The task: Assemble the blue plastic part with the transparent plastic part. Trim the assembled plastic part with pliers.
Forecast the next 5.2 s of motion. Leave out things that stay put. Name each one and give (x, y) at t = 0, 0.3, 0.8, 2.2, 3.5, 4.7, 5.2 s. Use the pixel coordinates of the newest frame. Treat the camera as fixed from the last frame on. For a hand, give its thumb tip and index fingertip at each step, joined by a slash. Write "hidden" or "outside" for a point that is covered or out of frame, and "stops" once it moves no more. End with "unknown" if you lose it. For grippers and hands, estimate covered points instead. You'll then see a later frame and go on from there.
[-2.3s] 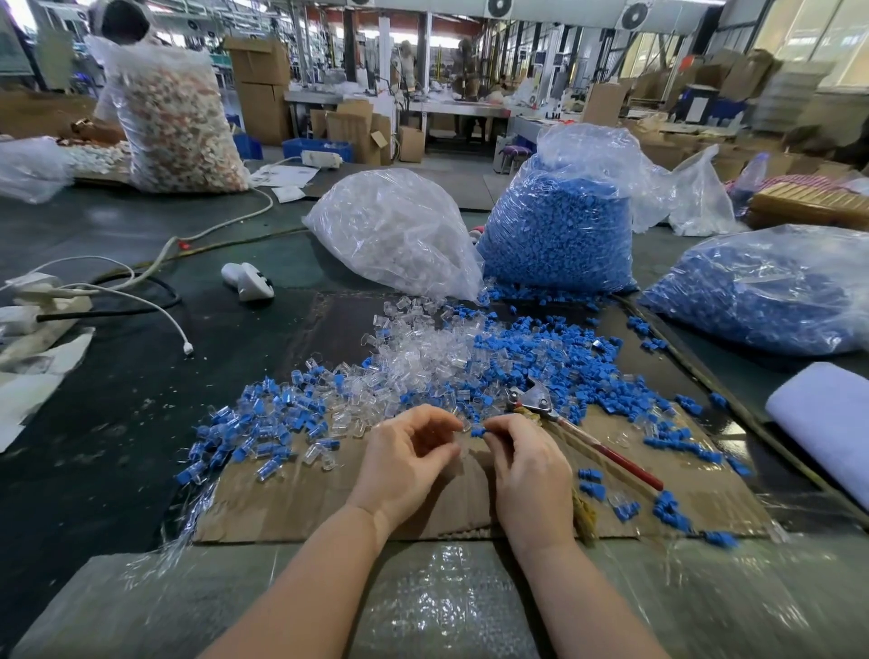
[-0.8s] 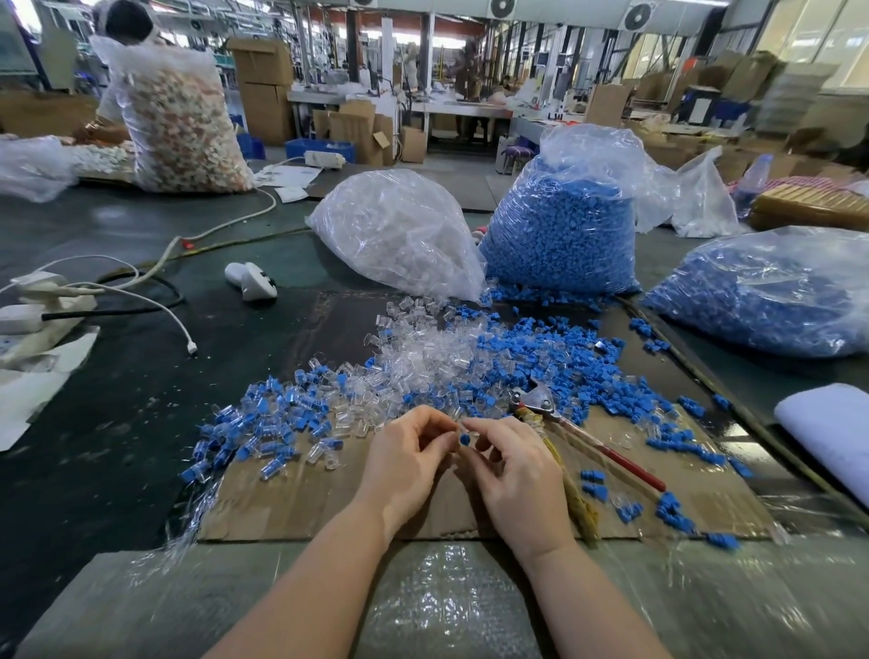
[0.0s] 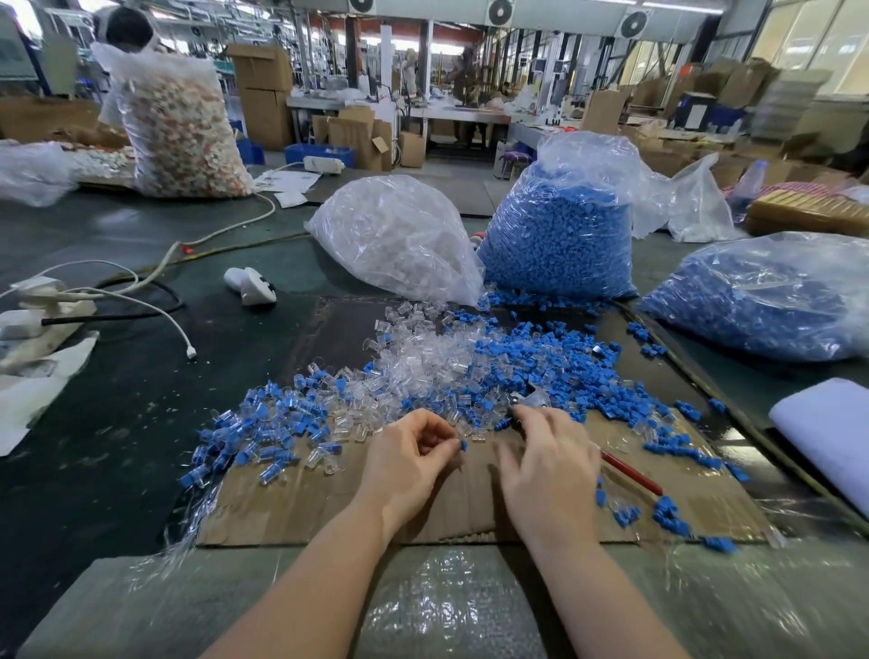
red and yellow handled pliers: (568, 433) (561, 434) (555, 428) (495, 452) (565, 438) stops
small blue plastic part: (462, 444) (460, 443) (455, 431) (444, 403) hidden hidden hidden
small transparent plastic part: (456, 436) (454, 435) (450, 424) (440, 401) hidden hidden hidden
left hand: (459, 442)/(459, 437) (457, 440)/(458, 435) (450, 431)/(450, 426) (435, 402)/(434, 401) (408, 410)/(415, 399) (462, 436)/(467, 418) (467, 439)/(471, 429)
right hand: (494, 435)/(514, 405) (533, 449)/(581, 412) (543, 428)/(559, 426) (492, 461)/(496, 464) (530, 439)/(568, 410) (488, 445)/(481, 438) (489, 456)/(481, 450)

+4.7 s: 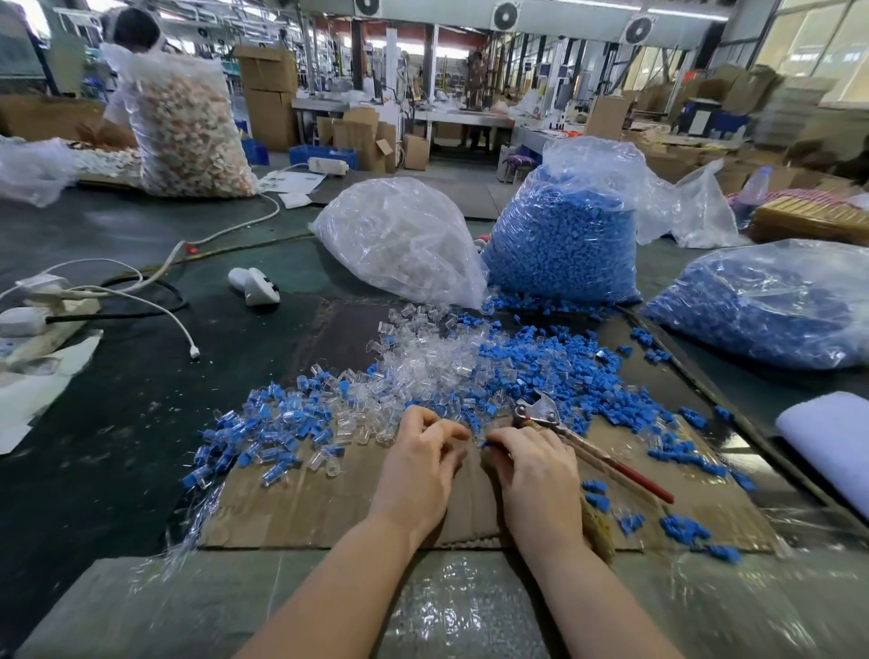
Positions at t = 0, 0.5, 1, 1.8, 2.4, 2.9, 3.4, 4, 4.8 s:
red and yellow handled pliers: (569, 439) (569, 439) (569, 439) (569, 439) (569, 439) (569, 439) (564, 438) (525, 453) (509, 457)
small blue plastic part: hidden (481, 452) (479, 445) (470, 450) (471, 447) (468, 452) (467, 449) (459, 415) (455, 409)
small transparent plastic part: hidden (472, 447) (465, 446) (463, 447) (465, 444) (466, 444) (462, 441) (455, 407) (450, 403)
left hand: (466, 441)/(471, 422) (471, 444)/(475, 433) (466, 454)/(465, 447) (460, 448)/(468, 445) (466, 450)/(475, 444) (466, 451)/(470, 445) (462, 447)/(466, 442) (455, 410)/(453, 405) (447, 406)/(448, 401)
right hand: (491, 449)/(485, 443) (492, 460)/(485, 454) (485, 447)/(492, 458) (469, 463)/(483, 472) (463, 460)/(469, 448) (485, 459)/(490, 433) (546, 448)/(576, 415) (510, 466)/(508, 469) (503, 458)/(506, 468)

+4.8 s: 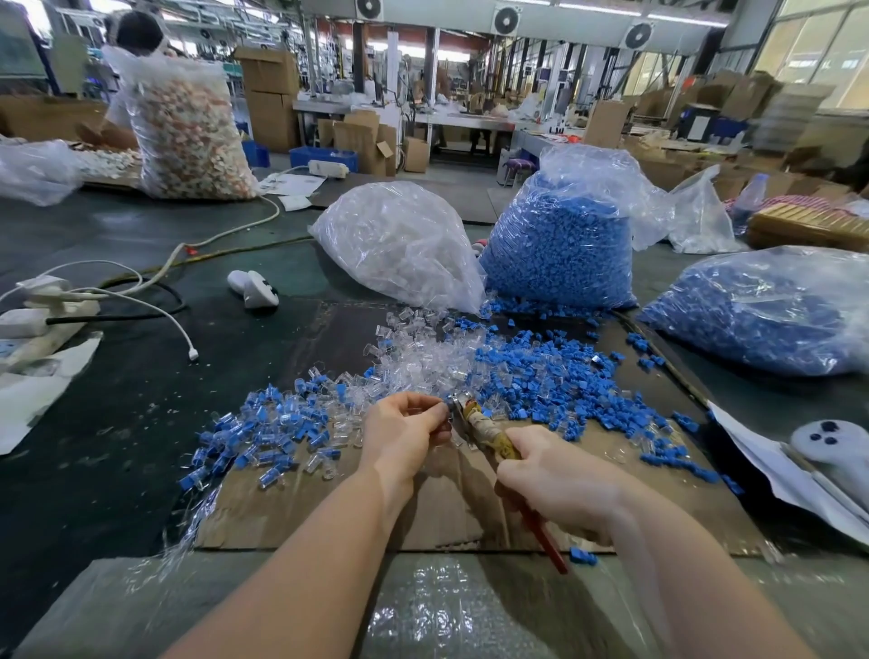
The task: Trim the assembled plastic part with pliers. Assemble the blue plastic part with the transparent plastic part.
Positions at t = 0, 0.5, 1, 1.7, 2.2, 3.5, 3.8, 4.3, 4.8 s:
red and yellow handled pliers: (501, 461) (534, 439) (566, 442) (562, 435) stops
small blue plastic part: hidden hidden hidden hidden hidden (469, 440) (455, 452) (465, 437) (462, 444)
small transparent plastic part: hidden hidden hidden hidden hidden (462, 442) (445, 429) (450, 436) (455, 440)
left hand: (442, 409)/(443, 405) (377, 393)/(383, 388) (342, 395)/(339, 380) (477, 436)/(478, 406) (482, 447)/(481, 430) (465, 445)/(473, 438) (444, 429)/(448, 426) (445, 433)/(451, 434) (454, 441)/(467, 435)
right hand: (496, 462)/(498, 472) (510, 459)/(512, 432) (533, 447)/(567, 403) (497, 426)/(478, 388) (501, 425)/(485, 410) (470, 430)/(462, 428) (458, 445)/(454, 435) (473, 437)/(470, 444) (461, 446)/(470, 460)

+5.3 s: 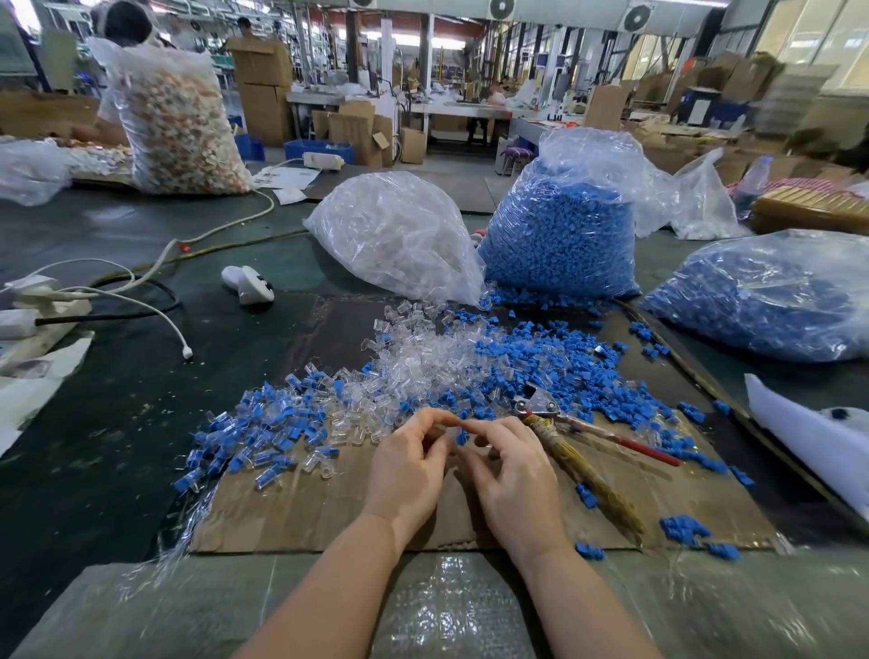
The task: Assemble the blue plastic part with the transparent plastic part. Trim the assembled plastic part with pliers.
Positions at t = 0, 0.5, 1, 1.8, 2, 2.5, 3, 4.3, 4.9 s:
red and yellow handled pliers: (565, 431) (565, 431) (568, 430) (540, 408) (501, 435) (490, 448) (498, 450) (566, 431) (565, 433)
small blue plastic part: (462, 436) (463, 439) (452, 433) (446, 408) (443, 392) (438, 398) (442, 397) hidden hidden
small transparent plastic part: (455, 431) (457, 433) (446, 429) (439, 405) (437, 390) (434, 393) (438, 392) hidden hidden
left hand: (448, 435)/(466, 425) (454, 434)/(466, 429) (456, 435)/(464, 430) (439, 409)/(442, 399) (436, 398)/(439, 389) (430, 395)/(433, 389) (433, 394)/(438, 388) (450, 421)/(447, 397) (445, 429)/(452, 420)
right hand: (462, 444)/(458, 423) (464, 444)/(455, 426) (555, 427)/(609, 399) (520, 391)/(540, 428) (476, 413)/(489, 446) (496, 486)/(486, 468) (494, 463)/(492, 465) (541, 438)/(569, 395) (470, 413)/(453, 409)

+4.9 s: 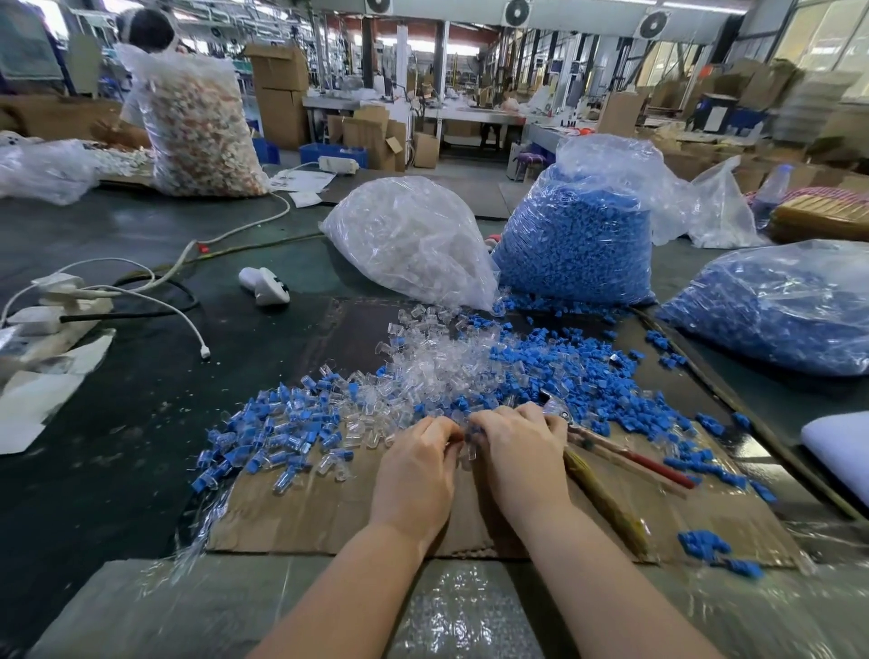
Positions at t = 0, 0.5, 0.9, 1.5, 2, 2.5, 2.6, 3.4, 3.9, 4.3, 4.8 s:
red and yellow handled pliers: (578, 440) (578, 440) (578, 440) (578, 440) (578, 440) (578, 440) (578, 440) (578, 440) (578, 440) (582, 442) (544, 440)
small blue plastic part: hidden hidden hidden hidden (479, 441) (476, 441) (476, 443) (474, 450) (473, 448) (472, 445) (465, 406)
small transparent plastic part: hidden hidden hidden (471, 445) (464, 441) (464, 437) (463, 439) (469, 445) (469, 441) (468, 438) (459, 403)
left hand: (459, 436)/(466, 427) (462, 439)/(475, 430) (477, 448)/(478, 440) (470, 455)/(484, 422) (462, 447)/(471, 431) (460, 445)/(467, 434) (463, 447)/(465, 437) (463, 447)/(472, 440) (468, 446)/(467, 442) (466, 445)/(466, 440) (461, 410)/(459, 407)
right hand: (484, 420)/(467, 416) (493, 451)/(481, 447) (486, 460)/(489, 462) (488, 461)/(488, 458) (487, 443)/(489, 450) (485, 446)/(488, 455) (483, 448)/(488, 457) (464, 459)/(465, 436) (524, 434)/(551, 400) (560, 448)/(594, 426) (518, 411)/(539, 455)

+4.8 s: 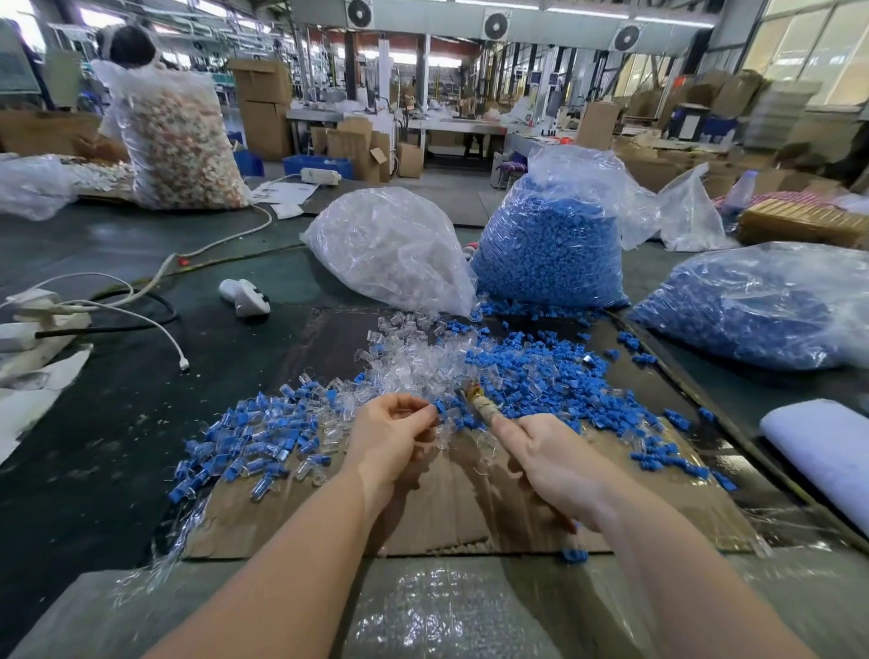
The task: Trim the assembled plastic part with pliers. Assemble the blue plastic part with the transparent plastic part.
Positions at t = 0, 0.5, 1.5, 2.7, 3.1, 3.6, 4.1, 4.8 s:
red and yellow handled pliers: (511, 436) (484, 450) (488, 455) (552, 437) stops
left hand: (435, 411)/(433, 409) (424, 408)/(424, 405) (418, 409)/(419, 407) (435, 436)/(435, 416) (459, 452)/(456, 427) (444, 451)/(448, 430) (439, 444)/(444, 438) (439, 447)/(446, 441)
right hand: (487, 410)/(508, 452) (486, 484)/(473, 470) (471, 475)/(465, 470) (507, 441)/(482, 418) (466, 433)/(459, 435) (454, 432)/(441, 429) (466, 411)/(464, 414) (500, 418)/(484, 411)

